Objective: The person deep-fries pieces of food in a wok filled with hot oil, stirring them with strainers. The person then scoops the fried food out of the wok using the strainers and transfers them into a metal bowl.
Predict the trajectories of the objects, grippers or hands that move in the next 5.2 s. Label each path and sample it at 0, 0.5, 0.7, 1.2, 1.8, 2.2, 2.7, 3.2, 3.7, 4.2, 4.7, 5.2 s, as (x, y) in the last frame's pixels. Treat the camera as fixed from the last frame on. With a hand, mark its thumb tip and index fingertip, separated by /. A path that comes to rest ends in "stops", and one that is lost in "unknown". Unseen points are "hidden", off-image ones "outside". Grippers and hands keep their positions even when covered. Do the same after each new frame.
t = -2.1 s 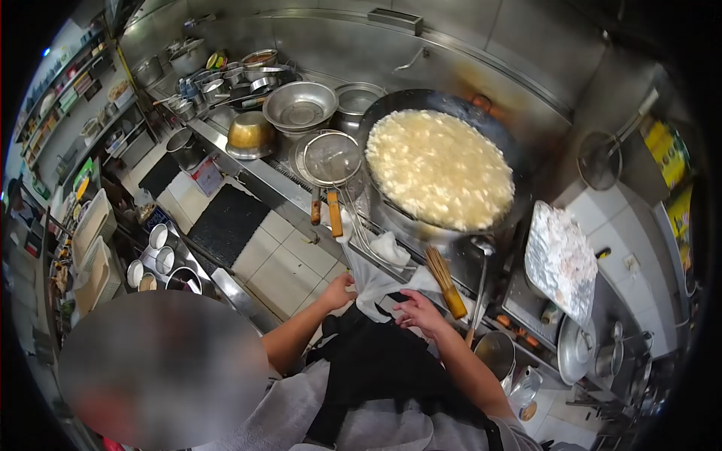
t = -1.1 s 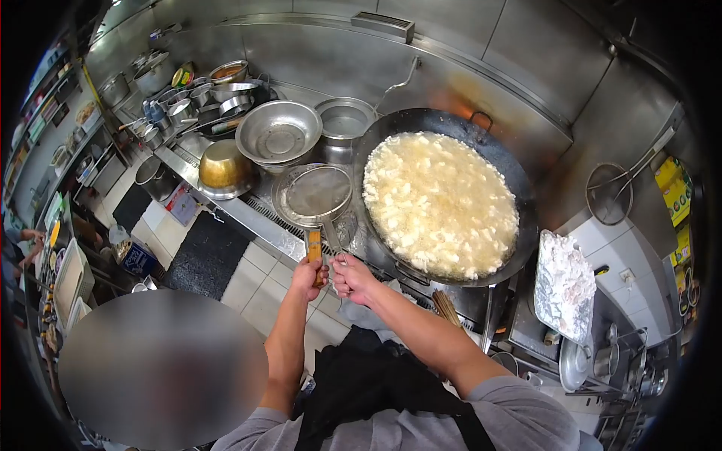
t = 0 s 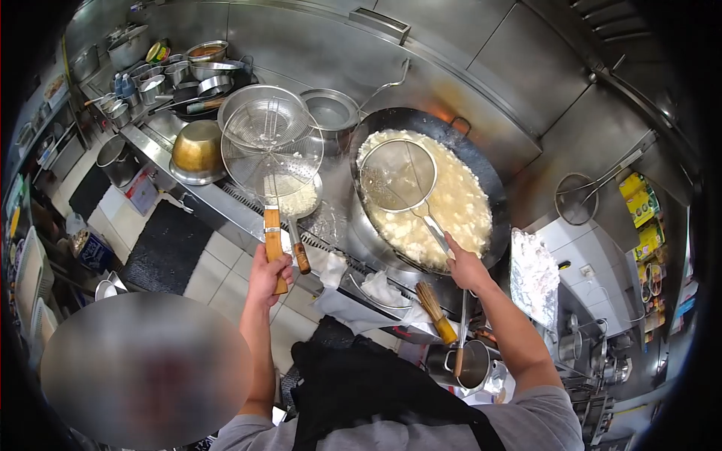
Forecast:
wire spider strainer with wooden handle: (272, 150) (272, 163) (270, 164) (286, 138) (331, 138) (330, 127) (230, 92) (237, 92) (385, 93) (374, 120) (370, 130) (396, 148)
fine mesh strainer with metal handle: (397, 175) (406, 171) (413, 172) (394, 163) (450, 138) (465, 157) (344, 116) (356, 95) (502, 160) (489, 168) (483, 184) (424, 169)
batch of pale battered food pieces: (426, 198) (426, 200) (425, 199) (422, 197) (424, 202) (424, 202) (424, 202) (424, 202) (424, 202) (424, 202) (424, 202) (426, 159)
left hand: (286, 258)/(279, 247) (281, 277)/(273, 267) (274, 283)/(266, 274) (288, 265)/(280, 253) (359, 248)/(349, 236) (364, 231)/(353, 219) (251, 220)/(240, 208) (270, 223)/(259, 214) (373, 186)/(372, 154) (382, 187)/(384, 152) (396, 196)/(391, 165) (418, 202)/(409, 179)
right hand: (452, 262)/(452, 232) (460, 236)/(453, 210) (452, 235)/(449, 212) (426, 233)/(428, 216) (485, 241)/(490, 219) (490, 246)/(490, 232) (377, 242)/(381, 215) (387, 239)/(393, 205) (539, 227)/(541, 208) (555, 207)/(546, 193) (551, 207)/(539, 198) (477, 211)/(476, 209)

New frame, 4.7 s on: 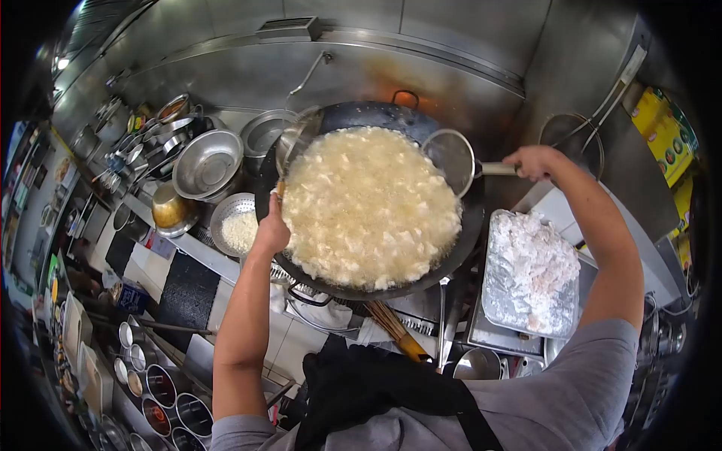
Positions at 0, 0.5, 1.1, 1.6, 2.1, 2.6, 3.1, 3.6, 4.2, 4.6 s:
wire spider strainer with wooden handle: (297, 144) (332, 154) (316, 192) (301, 213) (321, 242) (337, 177) (310, 103) (182, 163) (181, 212) (157, 208)
fine mesh strainer with metal handle: (448, 162) (371, 166) (383, 154) (385, 155) (465, 195) (504, 229) (479, 234) (304, 189) (206, 185) (218, 226)
batch of pale battered food pieces: (370, 207) (358, 157) (368, 161) (355, 184) (339, 191) (337, 143) (367, 205) stops
left hand: (279, 225)/(270, 194) (308, 224)/(303, 197) (337, 256)/(329, 243) (321, 281)/(315, 272) (326, 321)/(315, 303) (366, 261)/(351, 226) (304, 222)/(288, 174) (192, 260)/(178, 228) (209, 294)/(191, 271) (192, 291)/(172, 270)
right hand: (523, 177)/(504, 167) (399, 213)/(399, 210) (408, 260)/(410, 242) (401, 285)/(414, 258) (460, 316)/(467, 286) (487, 345)/(494, 318) (464, 353)/(471, 327) (342, 314)/(347, 286) (252, 291)/(253, 268) (270, 297)/(261, 272)

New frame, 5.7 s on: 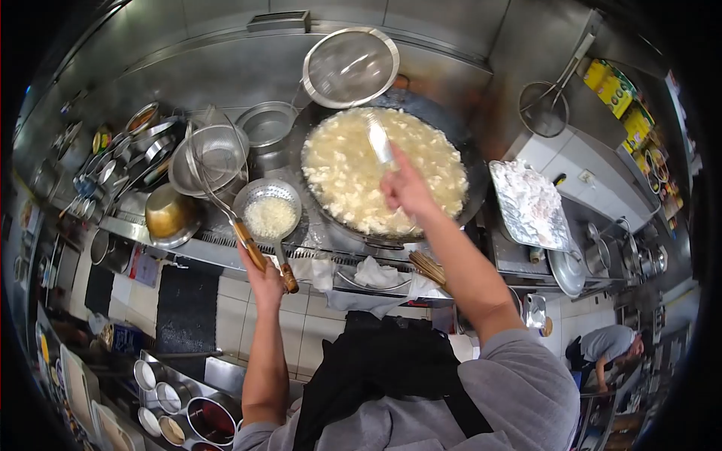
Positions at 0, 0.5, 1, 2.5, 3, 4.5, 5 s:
wire spider strainer with wooden handle: (214, 156) (303, 98) (315, 102) (343, 106) (307, 101) (367, 138) (362, 90)
fine mesh strainer with metal handle: (351, 68) (470, 122) (457, 127) (389, 207) (377, 157) (448, 94) (454, 117)
batch of pale battered food pieces: (384, 171) (384, 171) (384, 171) (384, 175) (376, 141) (363, 142) (356, 109)
left hand: (269, 264)/(242, 243) (315, 213)/(295, 177) (319, 185)/(311, 149) (342, 226)/(322, 187) (366, 205)/(332, 174) (423, 216)/(408, 197) (430, 174)/(408, 145)
right hand: (387, 175)/(392, 146) (502, 206)/(507, 183) (528, 160)/(515, 145) (439, 235)/(433, 228) (430, 186)/(426, 177) (511, 211)/(506, 192) (521, 228)/(515, 211)

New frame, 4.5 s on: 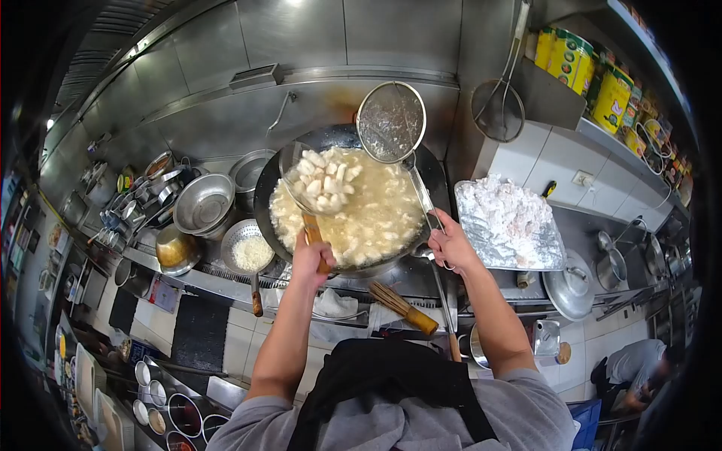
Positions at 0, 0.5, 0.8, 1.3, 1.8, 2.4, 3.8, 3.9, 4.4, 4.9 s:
wire spider strainer with wooden handle: (312, 178) (304, 136) (281, 125) (202, 191) (200, 213) (171, 189) (340, 207) (340, 207) (340, 207) hidden
fine mesh strainer with metal handle: (391, 122) (404, 143) (408, 153) (353, 165) (269, 176) (242, 219) (350, 207) (350, 207) (350, 207) hidden
batch of pale battered food pieces: (322, 182) (313, 151) (354, 202) stops
left hand: (328, 246)/(316, 229) (337, 206)/(318, 182) (304, 209)/(284, 180) (232, 277)/(211, 256) (221, 286)/(201, 269) (208, 279)/(184, 262) (284, 274)/(274, 264) (327, 286)/(314, 274) (588, 260)/(590, 248) (648, 238)/(652, 234)
right hand: (433, 233)/(429, 213) (457, 251)/(451, 232) (453, 261)/(449, 242) (387, 275)/(384, 255) (287, 283)/(286, 262) (285, 297)/(274, 274) (464, 395)/(459, 392) (492, 419)/(488, 417) (526, 450)/(524, 448) outside

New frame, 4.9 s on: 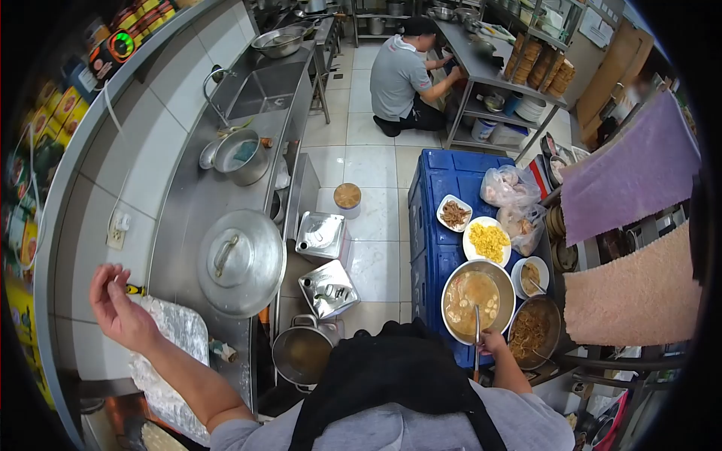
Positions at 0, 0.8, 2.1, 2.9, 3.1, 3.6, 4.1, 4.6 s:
left hand: (112, 285)/(104, 269) (280, 113)/(288, 110) (306, 95)/(307, 94) (308, 96)/(308, 95) (307, 96)/(308, 95) (308, 97)/(308, 96) (317, 109)/(316, 109) (351, 99)/(350, 101)
right hand: (481, 334)/(478, 334) (482, 196)/(477, 187) (465, 182)/(467, 187) (448, 168)/(450, 172) (445, 173)/(447, 177) (440, 165)/(441, 170) (449, 173)/(449, 177) (468, 154)/(468, 159)

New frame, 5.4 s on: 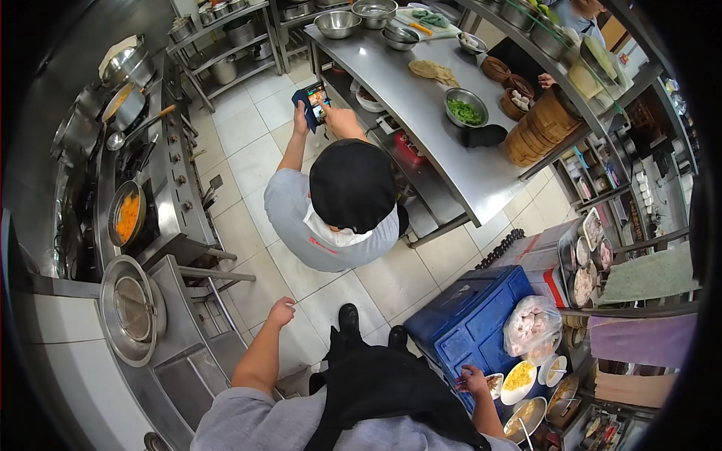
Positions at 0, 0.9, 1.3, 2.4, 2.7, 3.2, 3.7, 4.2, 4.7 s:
left hand: (293, 312)/(294, 304) (300, 310)/(303, 299) (309, 312)/(316, 304) (314, 308)/(321, 300) (315, 308)/(323, 299) (316, 310)/(323, 303) (399, 282)/(406, 263) (408, 243)/(402, 236) (373, 352)/(373, 348)
right hand: (463, 371)/(461, 367) (465, 377)/(466, 372) (464, 384)/(464, 380) (459, 386)/(459, 382) (460, 386)/(460, 382) (455, 388)/(455, 383) (454, 394)/(454, 389) (429, 437)/(432, 432) outside

